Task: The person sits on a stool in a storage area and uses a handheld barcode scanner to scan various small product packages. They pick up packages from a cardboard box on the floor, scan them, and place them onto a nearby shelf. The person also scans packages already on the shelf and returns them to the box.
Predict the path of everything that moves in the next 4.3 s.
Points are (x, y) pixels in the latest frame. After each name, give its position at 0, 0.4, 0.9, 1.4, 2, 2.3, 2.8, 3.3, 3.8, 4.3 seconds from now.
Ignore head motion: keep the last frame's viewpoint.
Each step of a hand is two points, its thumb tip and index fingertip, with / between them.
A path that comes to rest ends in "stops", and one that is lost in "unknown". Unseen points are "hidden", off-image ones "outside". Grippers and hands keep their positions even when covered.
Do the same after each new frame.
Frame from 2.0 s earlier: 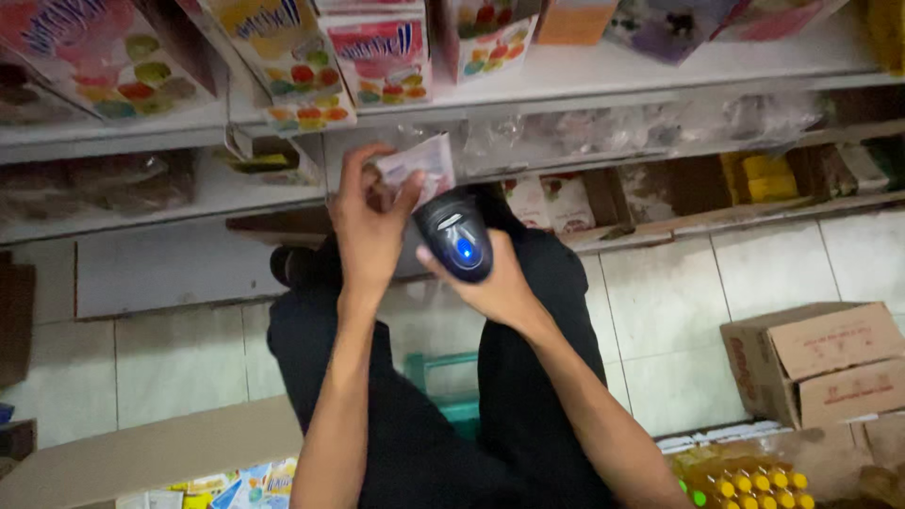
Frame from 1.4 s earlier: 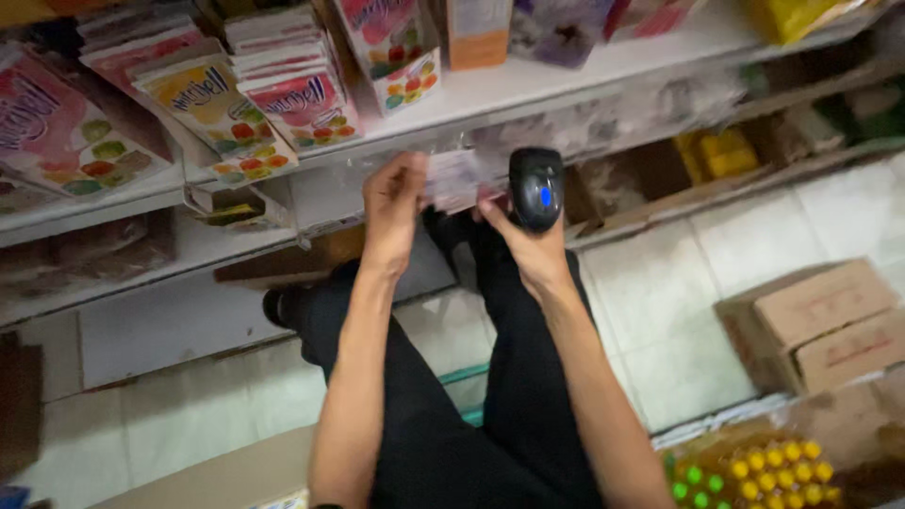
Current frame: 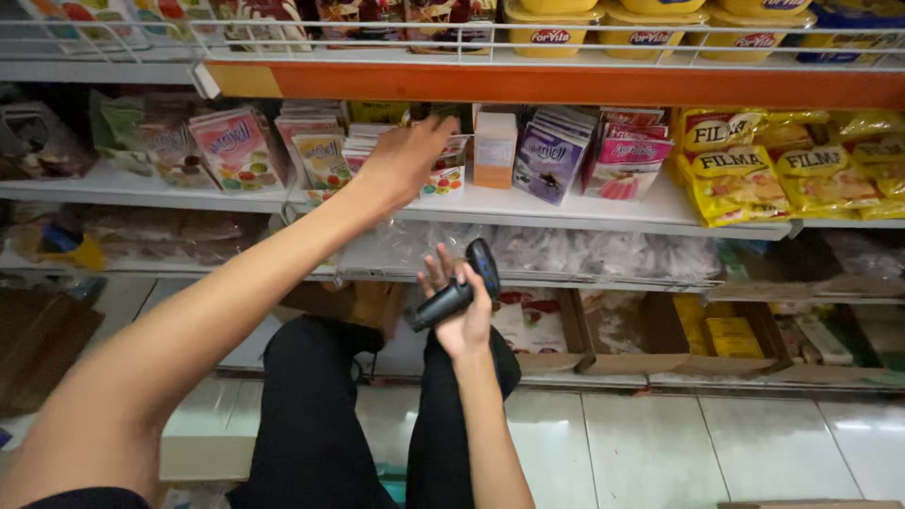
black handheld barcode scanner: (464, 284) (414, 291) (362, 333) (266, 461) outside outside (318, 355) (454, 253) (449, 209) (465, 227)
pink Nutrijell sachet: (447, 153) (437, 148) hidden hidden hidden hidden hidden (471, 134) stops
pink Nutrijell sachet: hidden hidden hidden outside outside outside (279, 428) (394, 260) (440, 246) (435, 256)
left hand: (423, 157)/(448, 120) (426, 133)/(439, 105) (419, 198)/(437, 158) outside outside outside (248, 417)/(234, 375) (370, 256)/(359, 227) (458, 260)/(457, 241) (437, 242)/(438, 235)
right hand: (467, 266)/(465, 280) (419, 270)/(417, 285) (374, 294)/(363, 311) outside outside outside (276, 409)/(269, 370) (411, 280)/(430, 268) (433, 237)/(440, 228) (447, 243)/(456, 240)

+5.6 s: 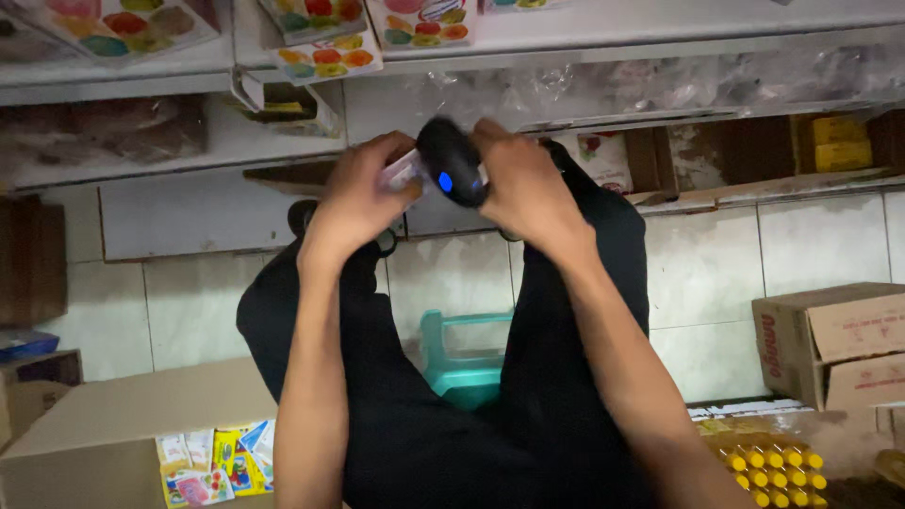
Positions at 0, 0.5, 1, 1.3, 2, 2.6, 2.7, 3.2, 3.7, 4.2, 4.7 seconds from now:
black handheld barcode scanner: (451, 161) (460, 130) (498, 73) (524, 86) (584, 39) (617, 98) (601, 101) (598, 93) (506, 161) outside (309, 479)
pink Nutrijell sachet: (403, 171) (429, 169) (437, 142) (441, 128) (452, 89) outside outside outside outside stops
pink Nutrijell sachet: (202, 489) (202, 489) (202, 489) (202, 489) (202, 489) (202, 489) (202, 489) (202, 489) (202, 489) (202, 489) outside
left hand: (421, 189)/(420, 151) (445, 158)/(422, 93) (463, 123)/(456, 60) (461, 131)/(448, 72) (471, 135)/(467, 88) outside outside outside (473, 287)/(455, 239) (274, 475)/(245, 461) (151, 492)/outside
right hand: (462, 182)/(467, 151) (463, 166)/(460, 125) (484, 136)/(494, 95) (510, 136)/(527, 90) (529, 75)/(522, 70) (640, 52)/(620, 78) (631, 51)/(610, 77) (624, 48)/(606, 73) (511, 105)/(509, 132) outside outside/(315, 457)

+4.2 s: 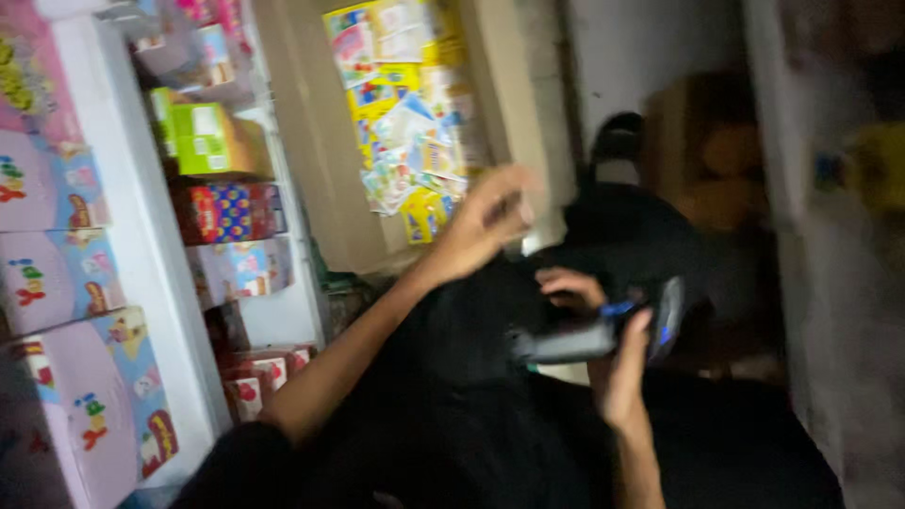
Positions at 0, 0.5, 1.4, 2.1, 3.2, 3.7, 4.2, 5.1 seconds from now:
black handheld barcode scanner: (622, 328) (489, 244) (617, 203) (848, 298) (802, 341) (874, 371) (880, 365) (866, 358)
pink Nutrijell sachet: (353, 51) (333, 15) (491, 108) (815, 223) (771, 270) (793, 204) (763, 293) (737, 341)
left hand: (518, 219)/(525, 187) (362, 40)/(330, 5) (482, 115)/(481, 105) (873, 205)/(846, 193) (822, 244)/(803, 228) (823, 263)/(804, 240) (791, 313)/(784, 292) (805, 319)/(780, 306)
right hand: (648, 311)/(547, 293) (451, 250)/(489, 239) (558, 204)/(566, 195) (811, 295)/(834, 306) (784, 356)/(804, 344) (845, 379)/(881, 377) (851, 366)/(870, 366) (794, 358)/(821, 354)

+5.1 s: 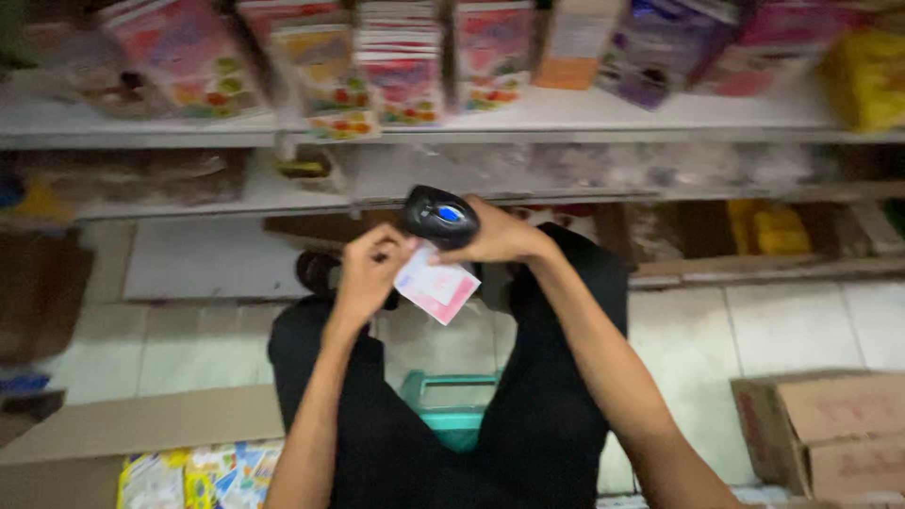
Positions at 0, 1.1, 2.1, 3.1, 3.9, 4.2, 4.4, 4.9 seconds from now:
black handheld barcode scanner: (440, 218) (581, 126) (512, 182) (393, 337) (451, 359) (496, 319) (570, 223) (558, 149)
pink Nutrijell sachet: (437, 283) (531, 42) hidden hidden hidden hidden (534, 36) (534, 36)
pink Nutrijell sachet: hidden hidden hidden (336, 429) (242, 467) (298, 364) (459, 265) (510, 207)
left hand: (414, 242)/(407, 252) (510, 60)/outside (426, 412)/(368, 375) (318, 442)/(314, 436) (228, 489)/(232, 458) (273, 356)/(306, 360) (428, 246)/(443, 233) (514, 169)/(509, 193)
right hand: (434, 268)/(439, 241) (596, 106)/(576, 130) (547, 155)/(484, 209) (376, 366)/(435, 393) (415, 373)/(395, 335) (467, 334)/(445, 320) (532, 233)/(514, 228) (539, 167)/(544, 157)

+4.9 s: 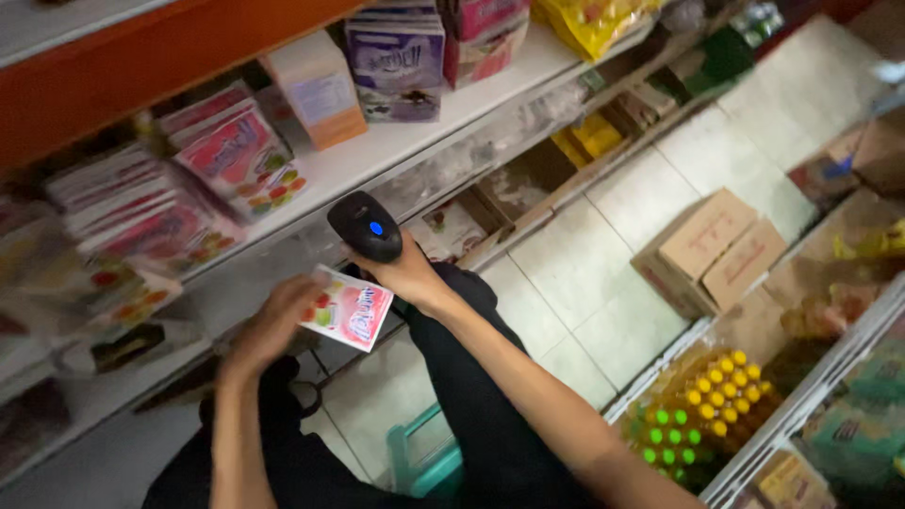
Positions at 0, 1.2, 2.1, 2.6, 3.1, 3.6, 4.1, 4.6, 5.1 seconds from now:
black handheld barcode scanner: (365, 226) (387, 218) (380, 231) (358, 232) (369, 238) (440, 206) (471, 194) (457, 203) (455, 204)
pink Nutrijell sachet: (346, 308) (330, 267) (340, 253) (315, 274) (315, 250) (372, 206) (393, 206) (300, 84) (272, 90)
left hand: (327, 273)/(340, 290) (334, 238)/(324, 248) (330, 242)/(324, 230) (303, 245)/(298, 229) (285, 232)/(269, 228) (368, 254)/(327, 202) (403, 249)/(404, 229) (294, 97)/(271, 60) (342, 282)/(306, 263)
right hand: (354, 255)/(357, 238) (363, 238)/(371, 244) (356, 255)/(375, 228) (332, 265)/(337, 247) (331, 257)/(348, 249) (402, 225)/(417, 221) (453, 212)/(430, 212) (446, 187)/(416, 187) (444, 197)/(422, 194)

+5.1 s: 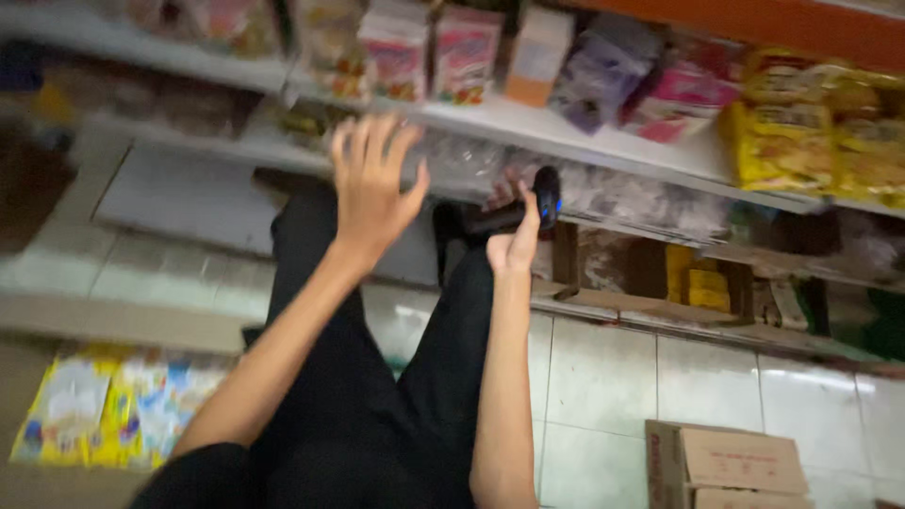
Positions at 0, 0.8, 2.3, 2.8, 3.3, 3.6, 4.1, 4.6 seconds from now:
black handheld barcode scanner: (530, 205) (317, 355) (265, 377) (389, 233) (500, 244) (490, 243) (493, 236) (522, 263)
yellow packet: hidden hidden hidden (298, 211) (417, 226) (414, 225) (421, 224) (410, 247)
left hand: (418, 174)/(409, 139) (105, 369)/(101, 363) (211, 327)/(215, 329) (233, 232)/(249, 241) (356, 227)/(359, 233) (390, 234)/(383, 216) (409, 236)/(413, 228) (405, 250)/(398, 256)
right hand: (526, 192)/(513, 182) (293, 381)/(313, 386) (254, 392)/(244, 407) (364, 248)/(353, 245) (451, 247)/(459, 246) (449, 244)/(457, 243) (454, 237)/(459, 237) (493, 261)/(489, 258)

